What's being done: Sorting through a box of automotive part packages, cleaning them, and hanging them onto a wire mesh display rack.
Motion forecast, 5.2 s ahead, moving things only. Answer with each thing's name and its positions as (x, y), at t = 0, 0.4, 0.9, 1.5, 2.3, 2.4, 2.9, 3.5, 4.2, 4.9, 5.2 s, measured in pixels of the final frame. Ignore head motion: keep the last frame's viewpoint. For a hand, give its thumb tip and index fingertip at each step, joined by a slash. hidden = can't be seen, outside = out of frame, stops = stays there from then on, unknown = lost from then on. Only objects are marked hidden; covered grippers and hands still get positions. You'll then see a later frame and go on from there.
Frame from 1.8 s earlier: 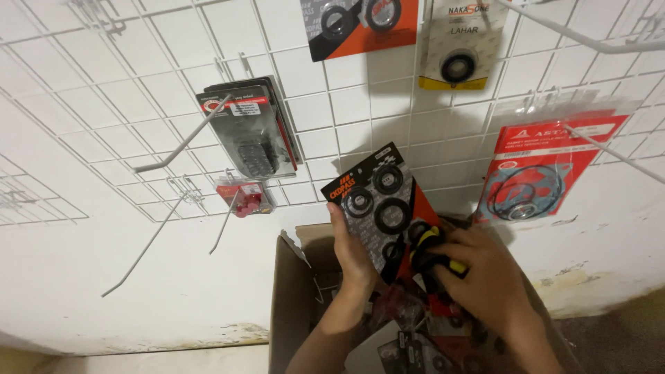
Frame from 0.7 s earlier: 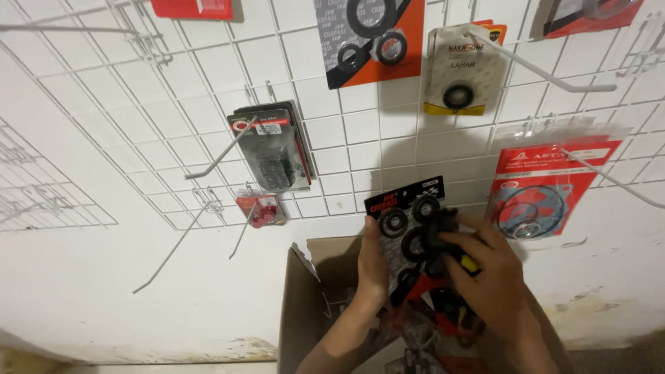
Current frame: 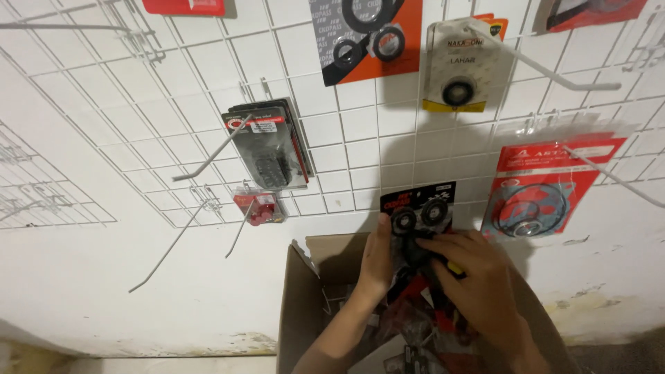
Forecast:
black and orange oil seal package: (416, 239) (418, 247) (423, 245) (444, 262) (436, 267) (426, 260) (428, 252) (416, 235) (396, 229) (406, 229) (418, 232)
dark cloth with yellow patches: (431, 258) (452, 243) (461, 254) (433, 241) (451, 238) (442, 247) (426, 254) (412, 275) (407, 279) (437, 273) (428, 270)
left hand: (382, 218)/(408, 239) (383, 210)/(401, 201) (384, 219)/(409, 208) (431, 265)/(436, 241) (413, 234)/(422, 254) (399, 227)/(420, 235) (401, 224)/(428, 235) (375, 228)/(384, 214) (345, 216)/(378, 200) (361, 220)/(392, 198) (375, 225)/(393, 214)
right hand: (436, 267)/(422, 245) (458, 243)/(450, 220) (471, 260)/(451, 231) (446, 251)/(434, 230) (465, 255)/(453, 229) (457, 267)/(446, 246) (447, 270)/(432, 248) (424, 291)/(407, 275) (427, 299)/(407, 286) (445, 280)/(430, 262) (437, 279)/(424, 258)

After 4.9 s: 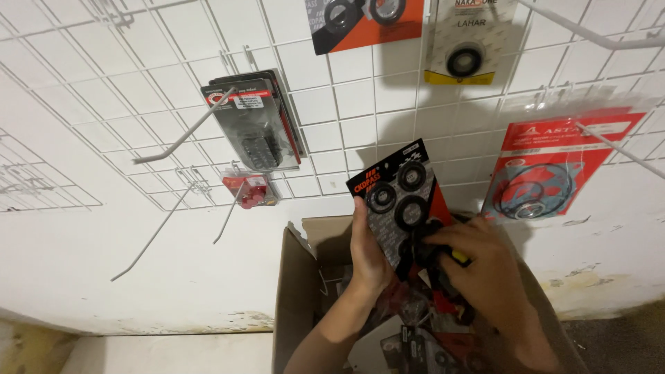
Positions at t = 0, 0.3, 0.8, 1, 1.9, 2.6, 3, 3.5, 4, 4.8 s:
black and orange oil seal package: (405, 210) (417, 212) (421, 214) (419, 214) (442, 246) (435, 240) (404, 254) (409, 242) (414, 245) (422, 258)
dark cloth with yellow patches: (436, 255) (428, 251) (441, 231) (439, 231) (468, 212) (486, 274) (418, 238) (410, 231) (449, 213) (450, 225)
left hand: (357, 201)/(391, 177) (373, 205)/(392, 193) (391, 213)/(399, 194) (392, 229)/(388, 198) (426, 221)/(436, 210) (425, 218)/(400, 185) (392, 217)/(416, 198) (382, 213)/(433, 197) (389, 222)/(441, 212) (414, 247)/(433, 192)
right hand: (444, 261)/(430, 243) (436, 260)/(423, 239) (448, 247)/(441, 226) (452, 251)/(444, 233) (478, 233)/(472, 208) (464, 244)/(470, 209) (411, 262)/(424, 220) (411, 251)/(414, 230) (448, 211)/(455, 192) (446, 229)/(454, 206)

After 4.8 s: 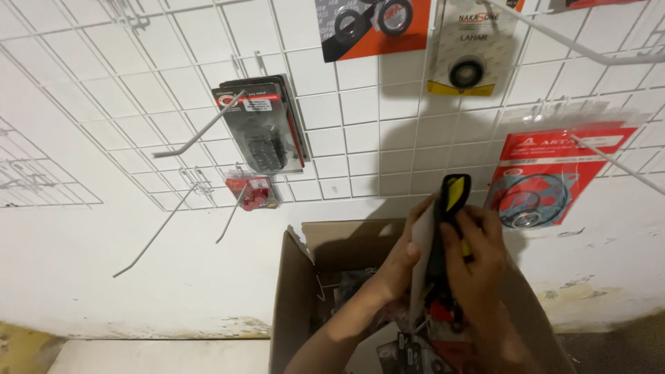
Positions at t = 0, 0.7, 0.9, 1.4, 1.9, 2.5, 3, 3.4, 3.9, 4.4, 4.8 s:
black and orange oil seal package: (422, 260) (419, 250) (405, 248) (402, 260) (408, 257) (413, 255) (412, 268) (407, 266) (407, 265) (401, 258) (401, 252)
dark cloth with yellow patches: (449, 229) (428, 187) (422, 205) (414, 224) (418, 227) (445, 212) (417, 231) (413, 235) (411, 243) (415, 230) (418, 220)
left hand: (415, 248)/(433, 197) (394, 208)/(420, 194) (387, 213)/(426, 204) (387, 216)/(424, 215) (385, 211)/(427, 213) (391, 219)/(421, 207) (383, 218)/(416, 218) (384, 217)/(414, 217) (380, 220)/(411, 228) (374, 212)/(415, 207) (374, 215)/(415, 205)
right hand: (445, 233)/(453, 210) (422, 188)/(419, 167) (418, 219)/(425, 192) (412, 245)/(413, 222) (427, 252)/(415, 228) (438, 220)/(446, 196) (430, 259)/(416, 233) (423, 267)/(409, 237) (422, 273)/(405, 244) (426, 259)/(415, 231) (420, 248)/(414, 217)

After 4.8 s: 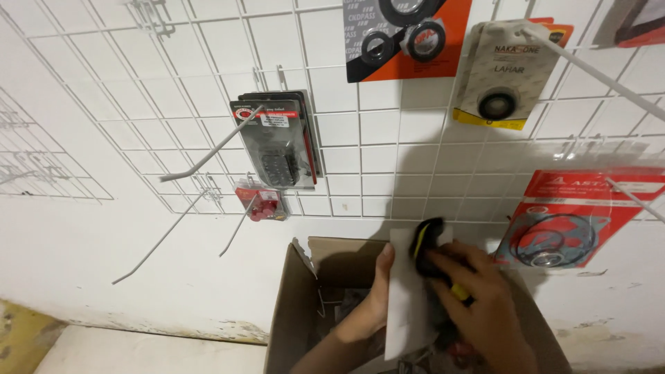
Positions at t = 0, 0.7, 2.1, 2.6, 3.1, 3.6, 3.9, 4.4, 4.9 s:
black and orange oil seal package: (414, 289) (409, 281) (412, 266) (405, 262) (398, 260) (400, 265) (406, 264) (405, 265) (401, 267)
dark cloth with yellow patches: (434, 258) (433, 261) (417, 319) (413, 332) (423, 298) (429, 277) (412, 302) (419, 291) (439, 273)
left hand: (389, 248)/(431, 239) (374, 249)/(429, 243) (362, 232)/(432, 234) (354, 249)/(360, 237) (347, 232)/(418, 222) (349, 238)/(428, 229) (353, 242)/(421, 233) (357, 237)/(430, 231) (354, 236)/(431, 229)
right hand: (435, 288)/(430, 254) (428, 285)/(430, 256) (440, 334)/(408, 317) (446, 336)/(412, 332) (449, 314)/(418, 295) (445, 303)/(424, 275) (437, 323)/(405, 303) (445, 317)/(418, 294) (458, 300)/(437, 273)

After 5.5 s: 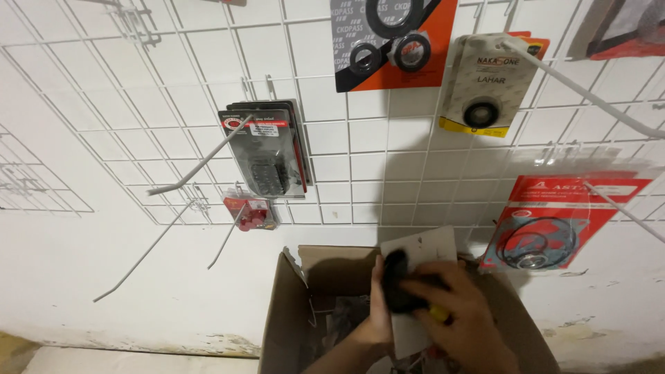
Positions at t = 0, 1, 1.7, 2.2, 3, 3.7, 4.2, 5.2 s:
black and orange oil seal package: (421, 291) (382, 294) (402, 254) (419, 261) (405, 136) (419, 74) (406, 3) (393, 23)
dark cloth with yellow patches: (405, 286) (408, 307) outside stops
left hand: (377, 259)/(433, 271) (371, 264)/(369, 220) (365, 242)/(341, 202) (368, 273)/(362, 241) (269, 195)/(269, 102) (285, 62)/(298, 5) outside (338, 73)/(295, 19)
right hand: (420, 315)/(404, 288) (436, 336)/(408, 308) (435, 286)/(428, 278) (450, 299)/(464, 309) unknown

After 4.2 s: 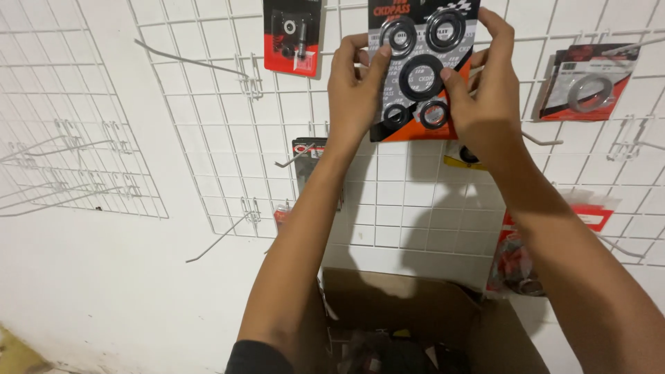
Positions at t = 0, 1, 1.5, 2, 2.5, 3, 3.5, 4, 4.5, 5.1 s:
black and orange oil seal package: (420, 69) (414, 84) (417, 124) stops
dark cloth with yellow patches: (407, 355) (407, 355) (407, 355) outside outside outside (472, 362) (468, 269) (429, 257) (445, 248)
small red parts packet: hidden hidden hidden (411, 332) (411, 332) (399, 341) (432, 207) (436, 180) (425, 164) (423, 189)
left hand: (387, 52)/(379, 44) (382, 105)/(363, 77) (409, 231)/(402, 204) (391, 341)/(393, 340) (400, 349)/(397, 344) outside/(403, 369) (433, 283)/(442, 279) (415, 238)/(429, 224) (402, 240)/(424, 227) (412, 251)/(439, 249)
right hand: (453, 73)/(485, 11) (434, 112)/(457, 65) (429, 237)/(440, 229) outside/(419, 373) (455, 373)/(439, 342) outside/(427, 359) (476, 365)/(454, 329) (484, 278)/(489, 233) (428, 276)/(423, 249) (444, 266)/(447, 241)

